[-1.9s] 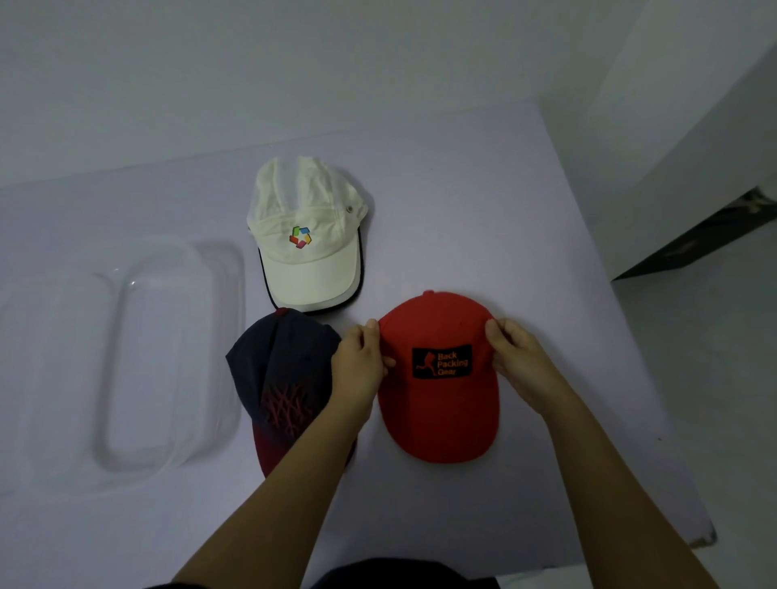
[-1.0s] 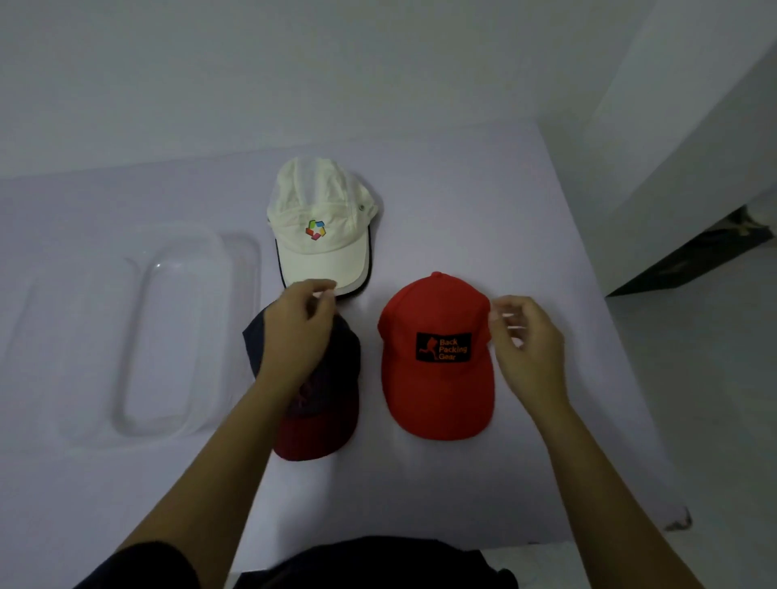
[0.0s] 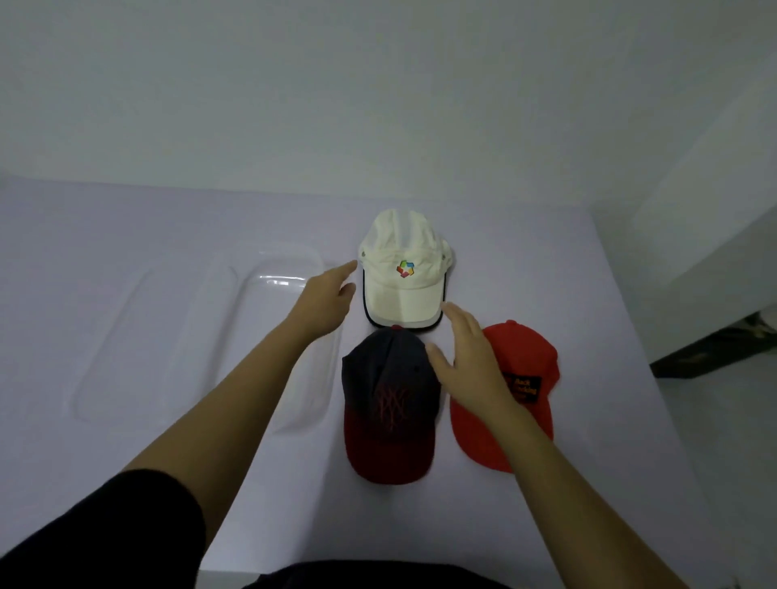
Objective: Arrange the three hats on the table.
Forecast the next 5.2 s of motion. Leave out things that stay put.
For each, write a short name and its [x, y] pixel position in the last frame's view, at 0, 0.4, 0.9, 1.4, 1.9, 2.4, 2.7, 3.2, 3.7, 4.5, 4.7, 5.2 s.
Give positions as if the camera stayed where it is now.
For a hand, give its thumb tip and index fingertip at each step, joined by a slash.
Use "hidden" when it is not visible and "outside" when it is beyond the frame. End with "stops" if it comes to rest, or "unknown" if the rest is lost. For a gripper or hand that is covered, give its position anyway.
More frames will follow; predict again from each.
white cap with colorful logo: [404, 270] [402, 272] [401, 275] [402, 248] [394, 202] [407, 228] [346, 267] [380, 240] [392, 254] [353, 309] [373, 326] [384, 334]
left hand: [353, 282]/[355, 257] [372, 288]/[383, 268] [377, 331]/[393, 280] [381, 280]/[395, 241] [382, 235]/[370, 203] [379, 280]/[373, 229] [364, 309]/[365, 286] [345, 280]/[282, 216] [369, 300]/[360, 253] [340, 219]/[343, 251] [374, 232]/[367, 271] [379, 208]/[365, 266]
right hand: [427, 338]/[441, 299] [409, 328]/[414, 275] [409, 325]/[408, 270] [407, 289]/[432, 240] [400, 247]/[429, 198] [423, 286]/[452, 226] [378, 324]/[399, 262] [412, 302]/[427, 226] [387, 314]/[423, 252] [428, 380]/[392, 311] [434, 291]/[448, 238] [455, 265]/[445, 249]

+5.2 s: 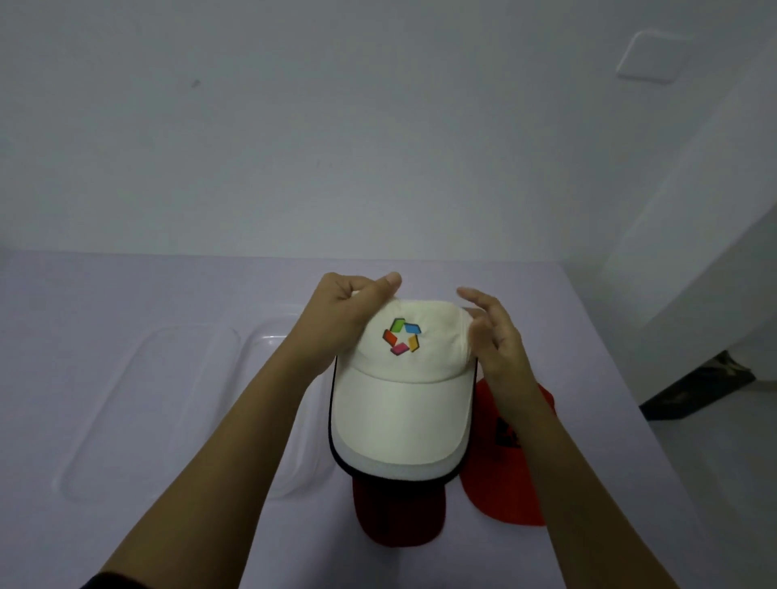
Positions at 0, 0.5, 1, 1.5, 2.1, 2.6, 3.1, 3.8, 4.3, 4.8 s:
navy cap with maroon brim: [399, 499] [399, 499] [399, 499] [399, 499] [399, 499] [399, 499] [399, 499] [400, 466] [402, 456] [408, 446]
white cap with colorful logo: [403, 384] [412, 365] [408, 330] [405, 318] [396, 350] [394, 343] stops
left hand: [396, 273]/[387, 323] [390, 276]/[394, 292] [383, 336]/[398, 331] [383, 320]/[376, 323] [378, 347]/[357, 347] [375, 306]/[369, 310] [370, 295]/[367, 285] [362, 395]/[359, 410] [404, 418]/[391, 398] [392, 361]/[396, 390]
right hand: [465, 319]/[451, 304] [467, 363]/[433, 356] [433, 347]/[428, 334] [416, 330]/[420, 322] [415, 352]/[433, 344] [402, 319]/[410, 315] [431, 304]/[427, 294] [422, 409]/[429, 421] [419, 399]/[414, 397] [434, 370]/[420, 369]

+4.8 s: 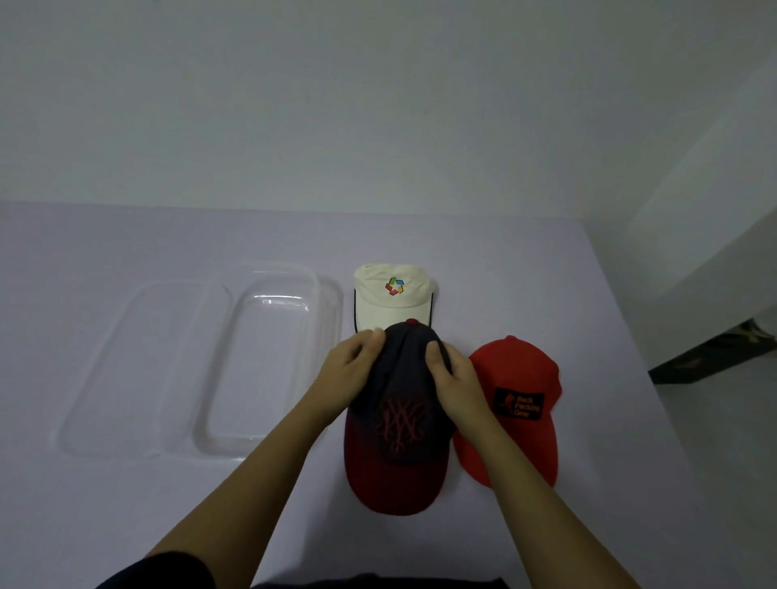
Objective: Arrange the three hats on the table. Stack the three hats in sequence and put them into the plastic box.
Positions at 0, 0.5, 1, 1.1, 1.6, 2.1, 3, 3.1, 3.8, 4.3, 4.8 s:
red cap with black patch: [511, 413] [511, 413] [511, 413] [511, 413] [511, 413] [511, 413] [511, 413] [511, 413] [505, 413] [376, 383] [183, 323]
navy cap with maroon brim: [397, 417] [404, 412] [380, 417] [354, 417] [231, 346] [242, 382] [246, 392] stops
left hand: [381, 328]/[385, 359] [354, 303]/[361, 340] [370, 333]/[372, 343] [344, 327]/[344, 345] [222, 278]/[211, 301] [239, 319]/[240, 319] [432, 330]/[428, 319] [469, 351]/[456, 338] [500, 392]/[507, 375] [363, 343]/[377, 319] [163, 285]/[204, 266]
right hand: [427, 338]/[412, 337] [438, 326]/[418, 338] [408, 319]/[388, 326] [386, 316]/[366, 324] [262, 278]/[259, 298] [264, 319]/[283, 327] [484, 325]/[500, 313] [524, 336]/[547, 326] [507, 396]/[503, 348] [401, 390]/[378, 354] [286, 337]/[299, 314]

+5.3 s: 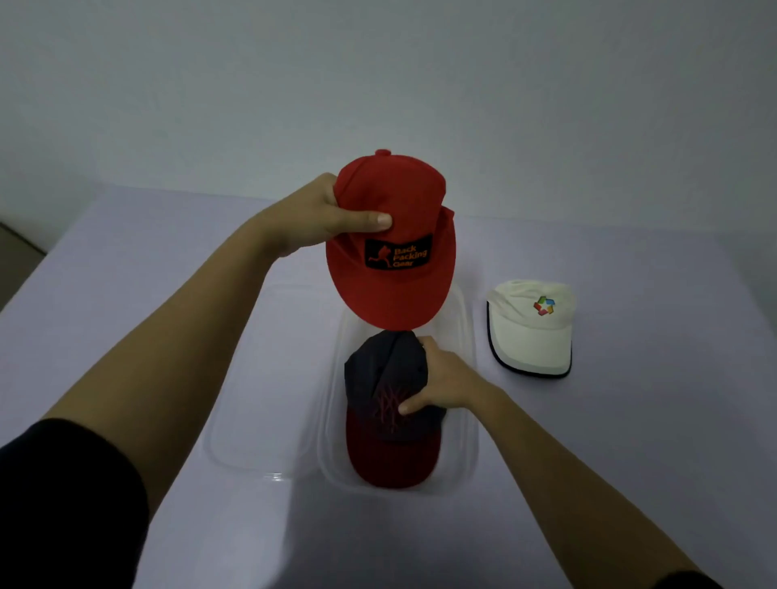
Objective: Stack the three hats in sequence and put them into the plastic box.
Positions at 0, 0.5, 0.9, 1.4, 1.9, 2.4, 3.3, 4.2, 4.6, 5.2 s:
red cap with black patch: [391, 243] [404, 277] [403, 344] [405, 341] [403, 345] [403, 345] [403, 345] [403, 345] [403, 345] [389, 338]
navy cap with maroon brim: [395, 408] [389, 422] stops
white cap with colorful logo: [532, 325] [532, 325] [532, 325] [532, 325] [532, 325] [532, 325] [570, 347] [472, 358] [377, 283] [353, 237]
left hand: [389, 221]/[399, 199] [405, 269]/[411, 257] [408, 339]/[411, 341] [393, 321]/[396, 314] [435, 280]/[434, 270] [550, 316]/[505, 279] [553, 335]/[550, 330] [441, 339]/[473, 316] [348, 292]/[369, 260] [328, 238]/[344, 222]
right hand: [399, 415]/[411, 345] [405, 437]/[406, 355] [405, 420]/[420, 341] [401, 403]/[431, 341] [486, 352]/[510, 304] [562, 342]/[589, 292] [582, 365]/[604, 311] [509, 380]/[466, 314] [462, 289]/[442, 284] [390, 376]/[396, 322]

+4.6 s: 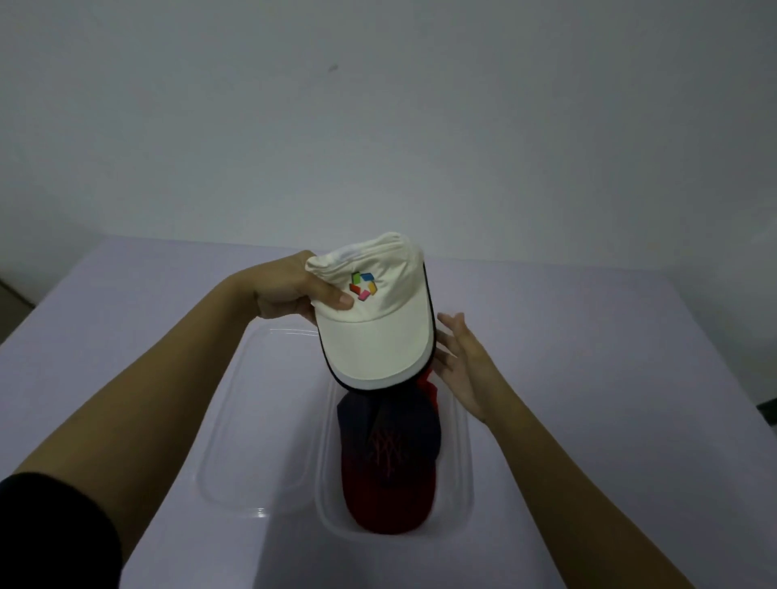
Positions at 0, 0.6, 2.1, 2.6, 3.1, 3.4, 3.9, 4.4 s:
red cap with black patch: [422, 386] [380, 368] [396, 372] [396, 372] [396, 366] [389, 358] stops
white cap with colorful logo: [374, 311] [351, 275] [400, 337] [394, 332] stops
left hand: [350, 318]/[365, 293] [329, 274]/[341, 262] [380, 349]/[376, 342] [372, 325]/[373, 312] [380, 357]/[368, 350] [373, 375]/[374, 360] [380, 387]/[370, 359] [359, 375]/[349, 349]
right hand: [446, 316]/[428, 315] [383, 403]/[386, 355] [430, 341]/[440, 343] [427, 331]/[426, 317] [411, 359]/[427, 366] [426, 377]/[430, 375] [403, 400]/[412, 367] [403, 397]/[415, 369]

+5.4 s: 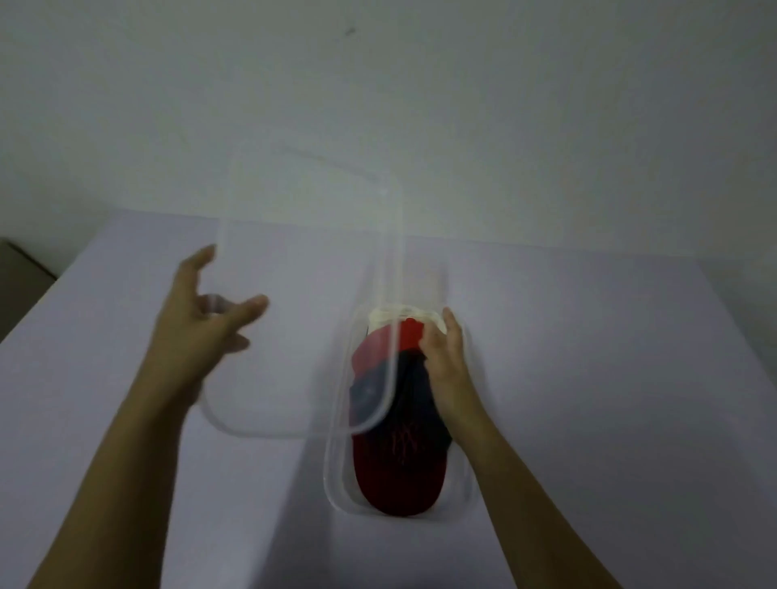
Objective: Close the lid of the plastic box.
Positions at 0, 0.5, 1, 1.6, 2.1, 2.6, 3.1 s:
red cap with black patch: [392, 345] [392, 345] [392, 345] [392, 345] [397, 341] [404, 243] [407, 232]
navy cap with maroon brim: [399, 431] [399, 431] [399, 431] [399, 431] [398, 423] [407, 306] [408, 293]
white cap with colorful logo: [401, 316] [401, 316] [401, 316] [401, 316] [404, 315] [411, 225] [413, 215]
clear plastic box: [401, 410] [401, 410] [401, 410] [401, 410] [402, 406] [408, 295] [410, 284]
clear plastic lid: [303, 291] [407, 407] [402, 407] [403, 408] [402, 402] [409, 287] [410, 273]
left hand: [261, 297]/[221, 249] [367, 379]/[346, 349] [362, 379]/[346, 351] [364, 384]/[349, 353] [350, 448]/[336, 429] [367, 323]/[364, 318] [368, 308]/[350, 293]
right hand: [423, 325]/[441, 304] [458, 384]/[481, 367] [448, 381]/[474, 359] [445, 385]/[473, 364] [430, 465]/[453, 433] [433, 331]/[443, 316] [429, 314]/[459, 299]

